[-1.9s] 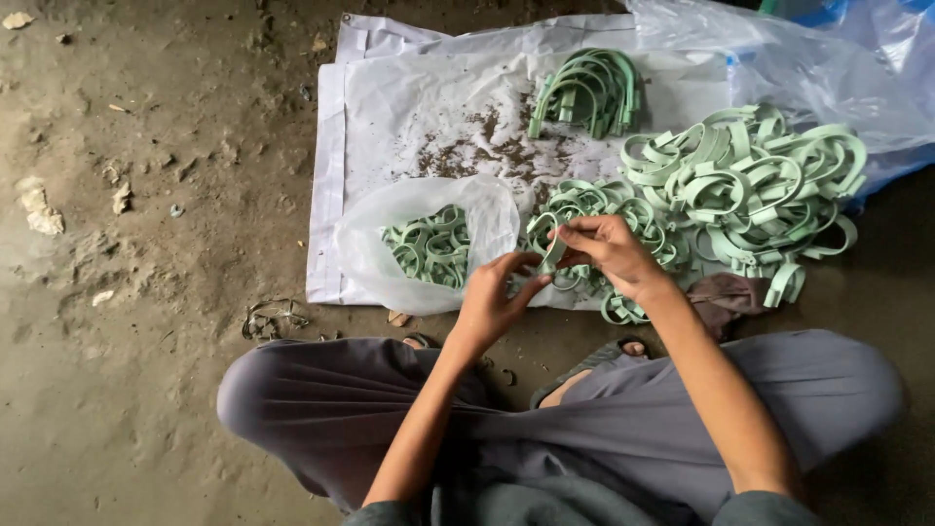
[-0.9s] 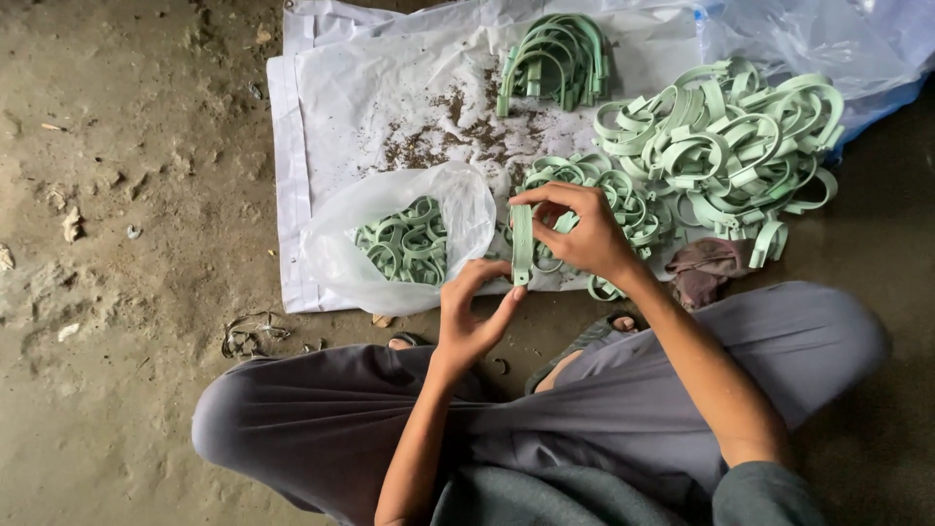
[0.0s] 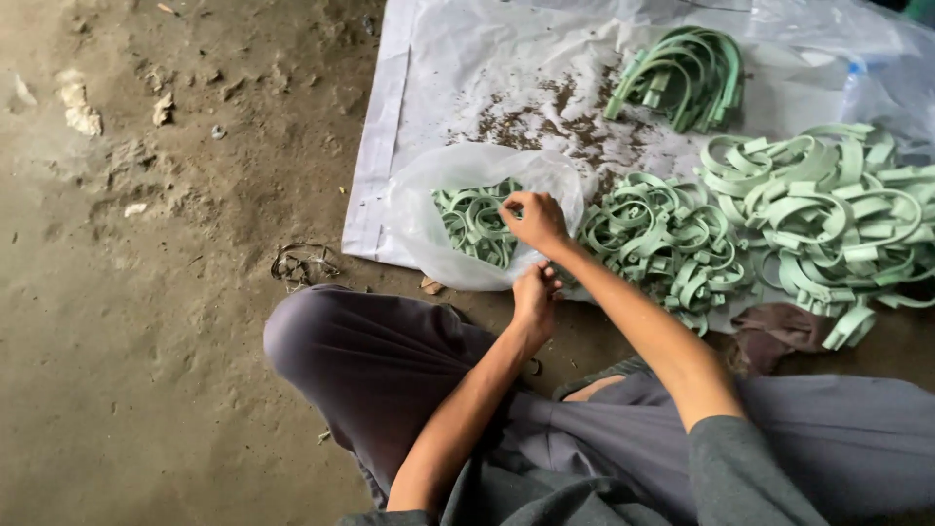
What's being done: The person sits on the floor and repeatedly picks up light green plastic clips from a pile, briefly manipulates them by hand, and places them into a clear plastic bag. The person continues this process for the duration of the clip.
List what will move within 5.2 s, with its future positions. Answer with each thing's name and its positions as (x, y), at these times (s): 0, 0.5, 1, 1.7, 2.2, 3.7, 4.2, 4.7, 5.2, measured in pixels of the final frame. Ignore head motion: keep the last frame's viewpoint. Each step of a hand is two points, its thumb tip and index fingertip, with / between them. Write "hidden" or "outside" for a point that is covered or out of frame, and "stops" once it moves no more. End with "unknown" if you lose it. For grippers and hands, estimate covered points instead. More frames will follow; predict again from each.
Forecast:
light green plastic clip: hidden hidden hidden (675, 229) (677, 260) (486, 238) hidden hidden hidden
left hand: (537, 265)/(549, 264) (556, 254)/(560, 257) (584, 246)/(580, 267) (612, 244)/(611, 251) (663, 296)/(667, 282) (602, 328)/(586, 314) (611, 341)/(597, 313) (611, 332)/(596, 309) (640, 301)/(620, 279)
right hand: (499, 208)/(502, 209) (535, 213)/(529, 201) (689, 251)/(694, 240) (680, 214)/(675, 222) (688, 245)/(685, 257) (479, 247)/(486, 241) (673, 230)/(673, 224) (655, 208)/(654, 198) (666, 179)/(682, 191)

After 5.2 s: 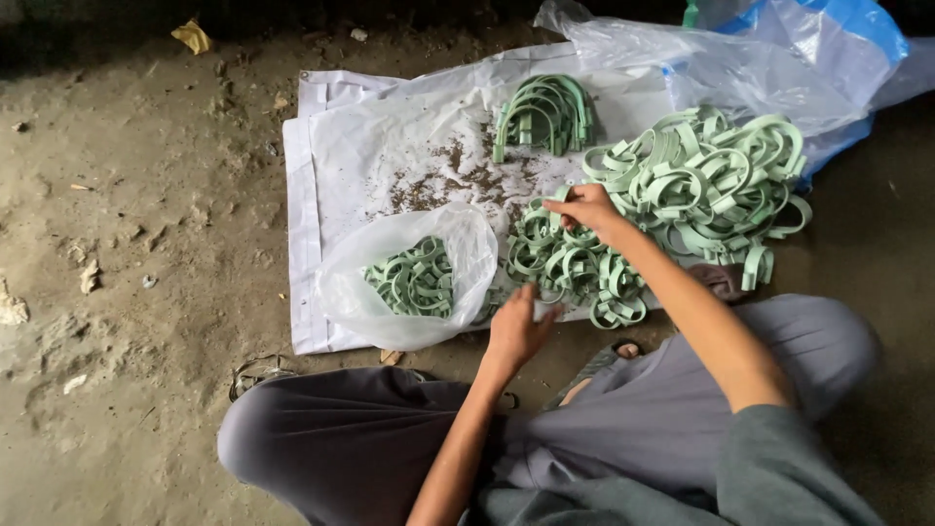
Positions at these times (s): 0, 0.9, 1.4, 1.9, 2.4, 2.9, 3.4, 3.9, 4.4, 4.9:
light green plastic clip: (558, 207) (565, 278) (543, 231) (405, 300) hidden hidden hidden hidden hidden hidden
light green plastic clip: hidden hidden hidden hidden hidden (567, 226) (535, 245) (538, 257) (542, 255) (512, 253)
left hand: (561, 313)/(540, 299) (571, 317)/(563, 309) (548, 300)/(526, 268) (539, 328)/(528, 320) (553, 332)/(539, 334) (556, 318)/(542, 319) (543, 284)/(533, 256) (533, 295)/(542, 286) (533, 292)/(539, 284) (513, 273)/(516, 258)
right hand: (545, 205)/(563, 210) (563, 255)/(571, 275) (545, 251)/(553, 262) (404, 311)/(411, 304) (573, 236)/(572, 231) (570, 234)/(572, 228) (538, 237)/(544, 240) (547, 272)/(539, 266) (546, 271)/(543, 268) (521, 270)/(520, 272)

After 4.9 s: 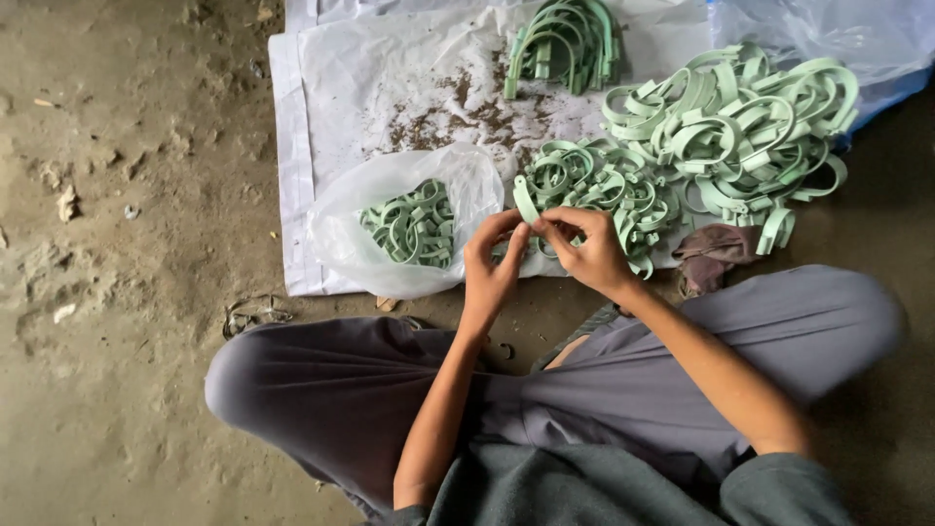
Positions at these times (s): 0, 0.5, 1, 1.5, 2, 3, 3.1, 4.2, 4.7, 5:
light green plastic clip: (526, 202) (386, 216) hidden hidden hidden hidden hidden hidden hidden hidden
light green plastic clip: hidden hidden hidden (547, 174) (565, 168) (557, 195) (590, 199) (573, 193) (423, 191) hidden
left hand: (526, 224)/(530, 208) (412, 220)/(422, 222) (448, 205)/(432, 187) (561, 225)/(555, 226) (560, 218)/(558, 205) (575, 220)/(551, 190) (576, 229)/(553, 178) (574, 229)/(570, 211) (439, 210)/(440, 211) (427, 226)/(416, 221)
right hand: (535, 221)/(533, 224) (577, 216)/(572, 216) (581, 229)/(579, 233) (546, 196)/(552, 200) (566, 188)/(569, 191) (579, 161)/(574, 153) (598, 152)/(583, 147) (584, 165)/(570, 170) (605, 140)/(604, 121) (594, 184)/(586, 175)

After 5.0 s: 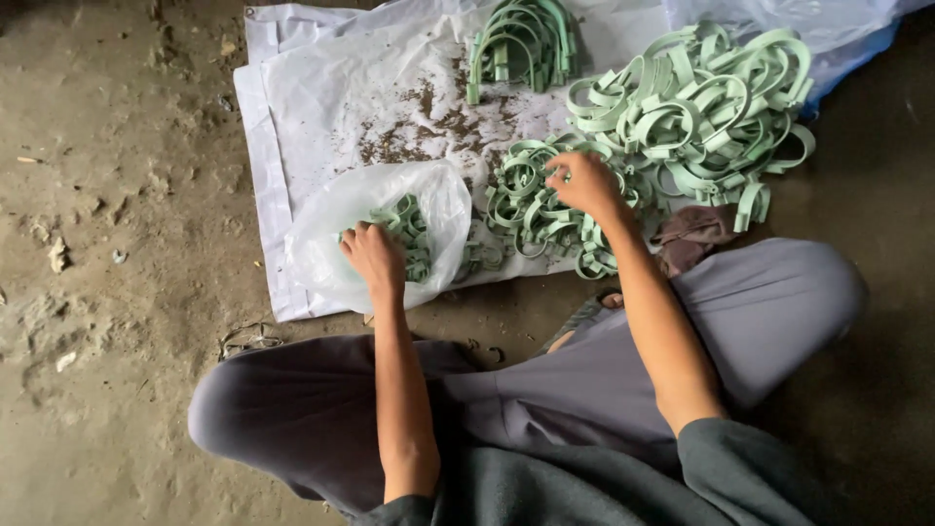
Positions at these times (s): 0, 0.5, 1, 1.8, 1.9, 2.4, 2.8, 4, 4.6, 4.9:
light green plastic clip: hidden hidden (524, 186) (492, 179) (456, 163) (384, 223) hidden hidden hidden hidden
light green plastic clip: hidden hidden hidden hidden hidden hidden hidden (527, 172) (523, 194) (471, 173)
left hand: (399, 241)/(387, 237) (446, 215)/(431, 198) (533, 234)/(521, 207) (502, 227)/(495, 214) (464, 213)/(461, 206) (399, 243)/(399, 244) (431, 223)/(411, 207) (524, 239)/(518, 215) (531, 251)/(521, 216) (468, 222)/(463, 211)
right hand: (552, 183)/(544, 176) (533, 212)/(547, 225) (528, 158)/(534, 175) (503, 170)/(518, 192) (500, 159)/(515, 179) (530, 171)/(536, 173) (549, 220)/(549, 211) (543, 179)/(543, 188) (535, 180)/(539, 193) (510, 164)/(513, 171)

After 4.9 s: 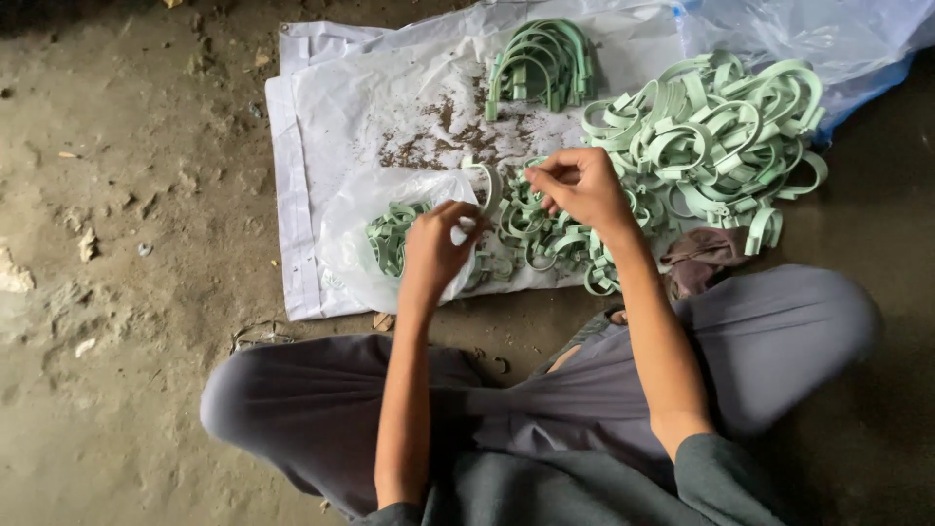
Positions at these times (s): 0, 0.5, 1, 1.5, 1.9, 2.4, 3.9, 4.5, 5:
light green plastic clip: (491, 181) (382, 231) hidden hidden hidden hidden hidden hidden hidden
light green plastic clip: hidden hidden hidden (558, 172) (540, 153) (538, 180) (531, 209) (495, 219) (495, 217)
left hand: (486, 228)/(482, 217) (418, 261)/(394, 243) (506, 247)/(496, 230) (516, 236)/(504, 216) (536, 222)/(523, 179) (536, 236)/(529, 210) (512, 214)/(503, 216) (518, 220)/(516, 197) (517, 221)/(508, 201)
right hand: (530, 174)/(532, 181) (574, 161)/(574, 157) (571, 222)/(569, 212) (558, 191)/(569, 183) (544, 148)/(546, 165) (552, 147)/(554, 172) (554, 190)/(546, 195) (523, 247)/(520, 243) (526, 240)/(517, 233)

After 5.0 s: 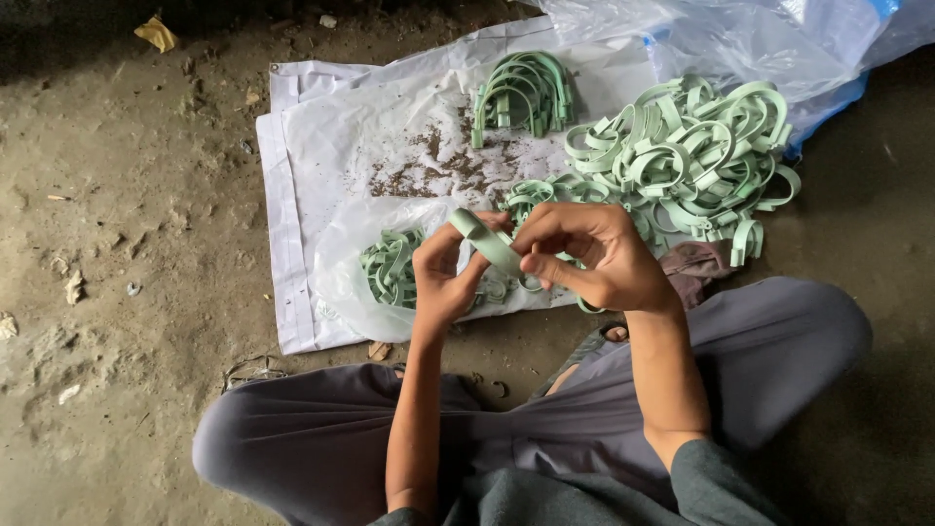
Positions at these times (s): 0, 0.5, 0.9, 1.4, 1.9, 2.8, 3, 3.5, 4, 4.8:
light green plastic clip: (488, 243) (510, 207) (496, 213) (475, 215) (419, 222) hidden hidden hidden hidden hidden
light green plastic clip: hidden hidden hidden hidden hidden hidden hidden (535, 229) (525, 254) (475, 270)
left hand: (509, 246)/(499, 226) (521, 262)/(496, 249) (511, 247)/(481, 221) (479, 247)/(458, 218) (416, 239)/(419, 222) (456, 260)/(457, 268) (487, 250)/(477, 282) (526, 270)/(526, 253) (538, 309)/(528, 283) (448, 247)/(478, 241)
right hand: (519, 263)/(510, 257) (528, 198)/(519, 199) (496, 221)/(493, 195) (482, 245)/(473, 243) (535, 189)/(528, 178) (579, 240)/(580, 234) (582, 208)/(579, 207) (537, 202)/(537, 195) (534, 226)/(530, 212) (484, 325)/(488, 288)

